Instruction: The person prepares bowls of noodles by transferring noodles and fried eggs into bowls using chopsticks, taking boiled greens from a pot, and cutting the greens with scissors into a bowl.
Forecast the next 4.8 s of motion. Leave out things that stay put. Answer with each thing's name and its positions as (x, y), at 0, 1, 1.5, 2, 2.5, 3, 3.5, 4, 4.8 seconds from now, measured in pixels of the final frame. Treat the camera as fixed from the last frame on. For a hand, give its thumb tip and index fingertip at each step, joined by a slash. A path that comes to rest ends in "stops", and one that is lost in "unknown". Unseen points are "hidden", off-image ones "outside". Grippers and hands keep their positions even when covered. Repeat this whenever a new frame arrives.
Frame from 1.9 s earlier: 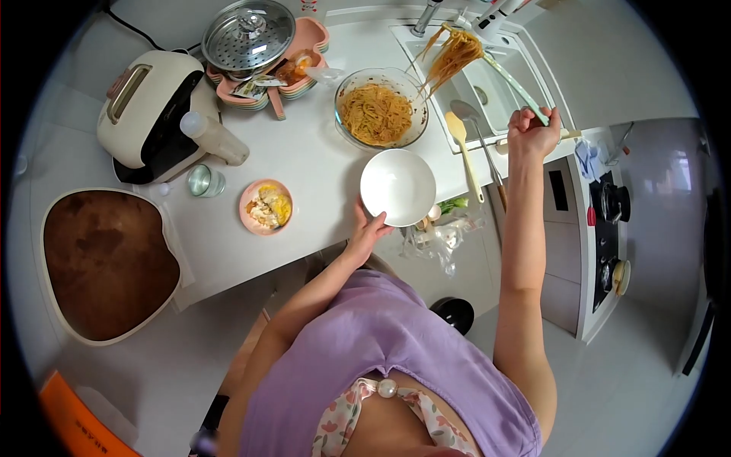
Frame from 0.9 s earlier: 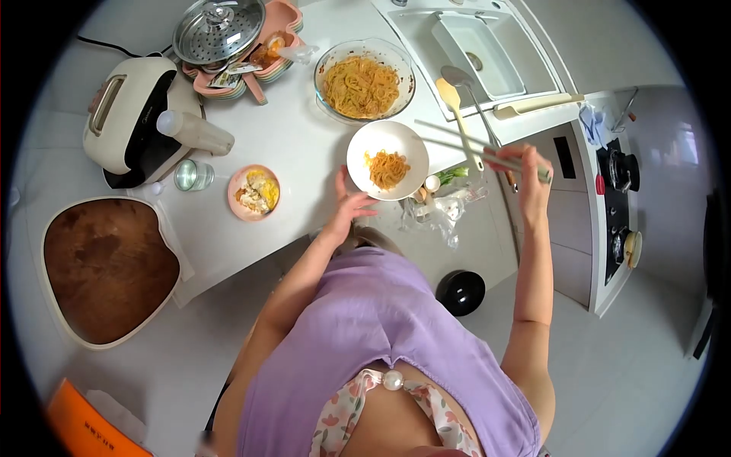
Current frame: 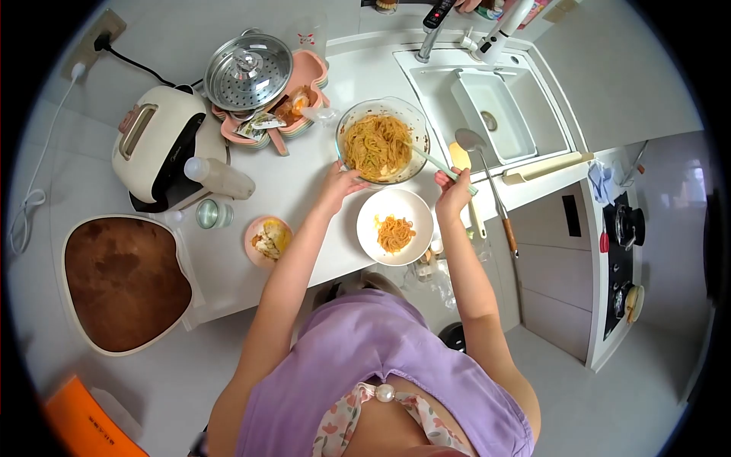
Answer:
pair of pale green chopsticks: (436, 163) (469, 117) (496, 123) (441, 250) (440, 253) (453, 161) (431, 158) (416, 147) (432, 164)
portion of sauced noodles: (388, 143) (424, 89) (442, 88) (390, 232) stops
left hand: (359, 169)/(353, 160) (345, 216)/(347, 213) (338, 227)/(343, 221) (348, 233)/(348, 225) (360, 236)/(358, 220) (349, 209)/(342, 196) (354, 172)/(347, 168) (354, 174)/(344, 164) (321, 208)/(339, 208)
right hand: (467, 170)/(454, 169) (516, 143)/(500, 139) (547, 155)/(534, 156) (479, 240)/(462, 252) (462, 247)/(455, 255) (481, 157)/(468, 164) (445, 144)/(439, 155) (423, 141)/(422, 145) (449, 165)/(440, 168)

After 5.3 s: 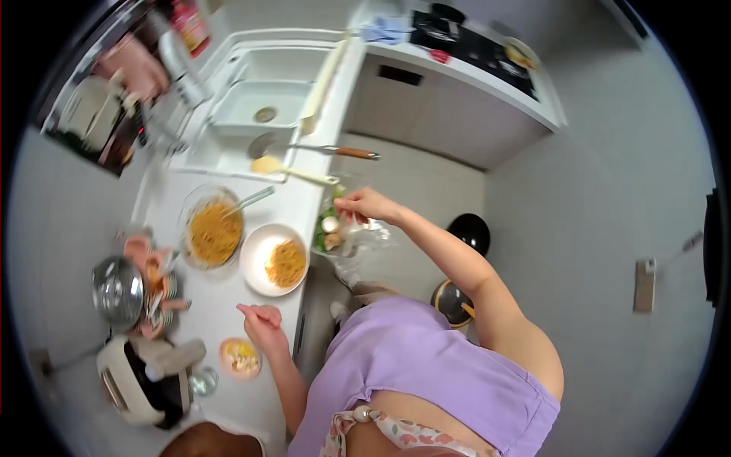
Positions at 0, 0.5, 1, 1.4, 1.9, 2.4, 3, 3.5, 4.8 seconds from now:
white bowl: (274, 259) (274, 259) (274, 259) (274, 259) (273, 259) (301, 237) (481, 61) (506, 44) (513, 27)
pair of pale green chopsticks: (248, 201) (248, 201) (248, 201) (248, 201) (249, 204) (240, 155) (547, 27) (548, 34) (552, 36)
portion of sauced noodles: (286, 263) (286, 263) (286, 263) (286, 263) (285, 263) (309, 244) (480, 67) (504, 48) (511, 31)
left hand: (240, 309)/(264, 318) (376, 227)/(386, 222) (421, 191)/(407, 189) (324, 295)/(312, 305) (286, 279)/(282, 272) (306, 267)/(297, 264) (469, 61)/(466, 65) (495, 37)/(492, 44) (505, 21)/(500, 27)
right hand: (336, 202)/(341, 216) (500, 154)/(498, 140) (432, 100)/(425, 95) (370, 119)/(360, 118) (273, 208)/(251, 203) (239, 136)/(246, 147) (569, 33)/(558, 34) (553, 30)/(551, 35) (567, 37)/(562, 39)

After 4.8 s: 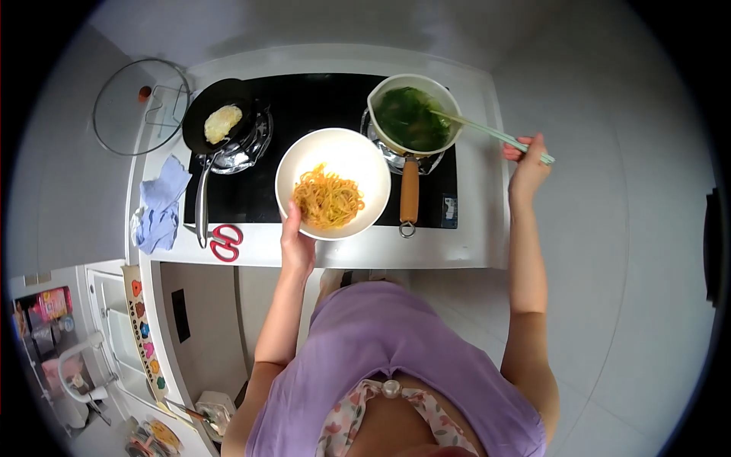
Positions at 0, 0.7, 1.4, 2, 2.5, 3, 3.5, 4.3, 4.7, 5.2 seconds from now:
white bowl: (332, 184) (339, 174) (320, 180) (332, 177) (314, 201) (308, 214) hidden hidden hidden hidden
pair of pale green chopsticks: (492, 133) (430, 176) (471, 123) (446, 167) (490, 117) (473, 124) (466, 119) (454, 115) (491, 113) (461, 122)
portion of sauced noodles: (328, 198) (329, 191) (313, 195) (326, 193) (310, 214) (305, 226) hidden hidden hidden hidden
piece of boiled greens: (437, 112) (351, 168) (339, 172) (357, 146) (436, 108) hidden hidden hidden hidden hidden
left hand: (288, 201)/(303, 187) (304, 191)/(295, 176) (279, 205)/(279, 188) (291, 201)/(294, 183) (276, 227)/(281, 210) (269, 240)/(276, 222) unknown
right hand: (542, 136)/(522, 141) (473, 155)/(454, 177) (521, 113)/(499, 128) (505, 160)/(480, 173) (536, 114)/(516, 118) (497, 104)/(491, 122) (486, 98)/(483, 115) (463, 90)/(462, 108) (534, 95)/(517, 104) (472, 109)/(470, 122)

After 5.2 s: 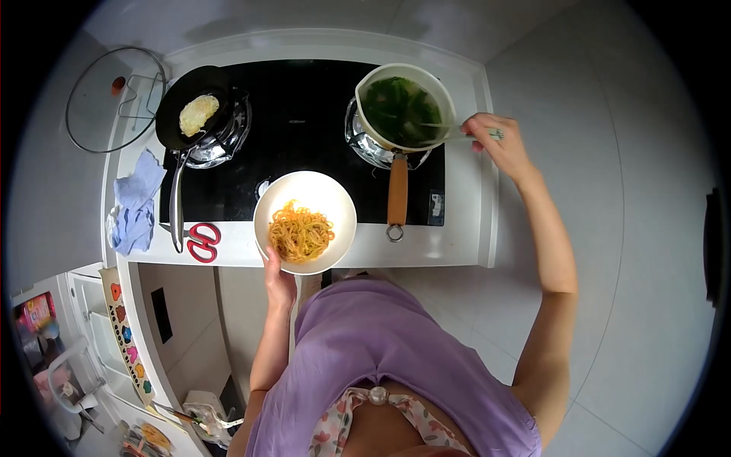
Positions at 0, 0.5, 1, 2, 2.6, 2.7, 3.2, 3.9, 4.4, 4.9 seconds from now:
white bowl: hidden (319, 230) (328, 252) (205, 455) (191, 448) stops
pair of pale green chopsticks: (459, 131) (482, 122) (481, 132) (143, 428) (150, 455) outside outside outside outside outside
portion of sauced noodles: hidden (312, 240) (322, 263) (211, 456) (196, 449) stops
right hand: (473, 121)/(469, 132) (530, 108)/(511, 116) (533, 125)/(511, 128) (139, 441)/(146, 441) outside outside outside outside outside outside

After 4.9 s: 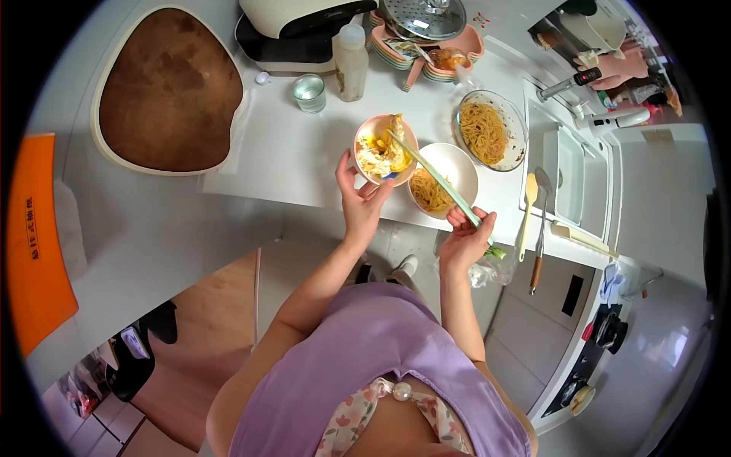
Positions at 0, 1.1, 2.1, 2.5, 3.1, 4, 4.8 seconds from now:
pair of pale green chopsticks: (441, 182) (504, 226) (519, 215) (498, 239) (518, 234) (552, 193) (553, 190)
small pink cartoon bowl: (386, 150) (388, 155) (394, 162) (430, 169) (468, 175) (512, 138) (524, 134)
fried egg with yellow yolk: (395, 141) (461, 183) (447, 200) stops
broken white fried egg: (373, 158) (376, 162) (381, 166) (416, 167) (463, 170) (516, 137) (501, 134)
left hand: (392, 182)/(350, 152) (392, 187)/(354, 158) (386, 193)/(361, 154) (416, 200)/(399, 153) (457, 201)/(439, 155) (509, 157)/(500, 114) (517, 151)/(516, 109)
right hand: (496, 217)/(476, 210) (551, 263)/(534, 259) (580, 262)/(554, 244) (535, 267)/(519, 260) (543, 262)/(536, 256) (558, 217)/(555, 212) (576, 209)/(560, 201)

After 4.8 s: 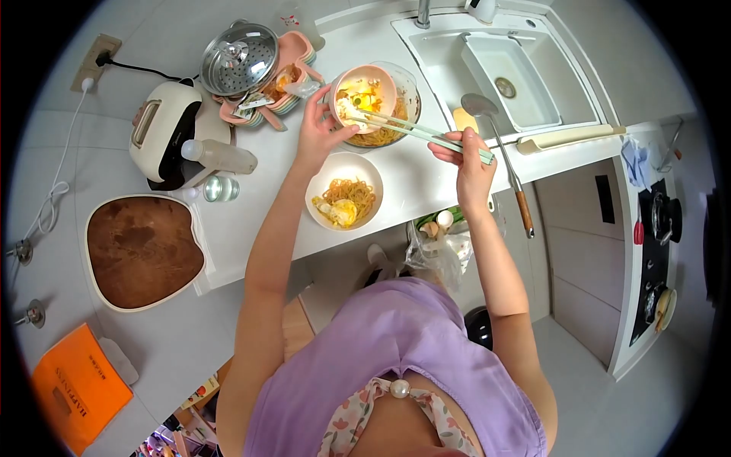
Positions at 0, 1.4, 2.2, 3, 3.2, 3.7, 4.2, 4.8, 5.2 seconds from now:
pair of pale green chopsticks: (425, 134) (430, 129) (426, 126) (414, 120) (432, 123) (540, 233) (601, 363) (627, 379) (661, 379)
small pink cartoon bowl: (363, 99) (360, 86) (381, 90) (277, 125) (270, 166) (365, 206) (567, 304) (643, 308) (654, 300)
broken white fried egg: (352, 115) (398, 103) (399, 101) (399, 101) (399, 101) (399, 101) (399, 101) hidden hidden
left hand: (357, 128)/(332, 88) (349, 100)/(332, 71) (385, 107)/(373, 68) (266, 155)/(256, 131) (262, 197)/(253, 168) (340, 242)/(334, 189) (553, 317)/(562, 286) (640, 312)/(641, 296) (655, 298)/(652, 289)
right hand: (473, 131)/(448, 136) (446, 137)/(436, 140) (440, 131)/(432, 134) (427, 119)/(425, 123) (451, 120)/(441, 123) (599, 297)/(576, 289) (607, 394)/(604, 393) (620, 407)/(618, 405) (656, 402)/(656, 391)

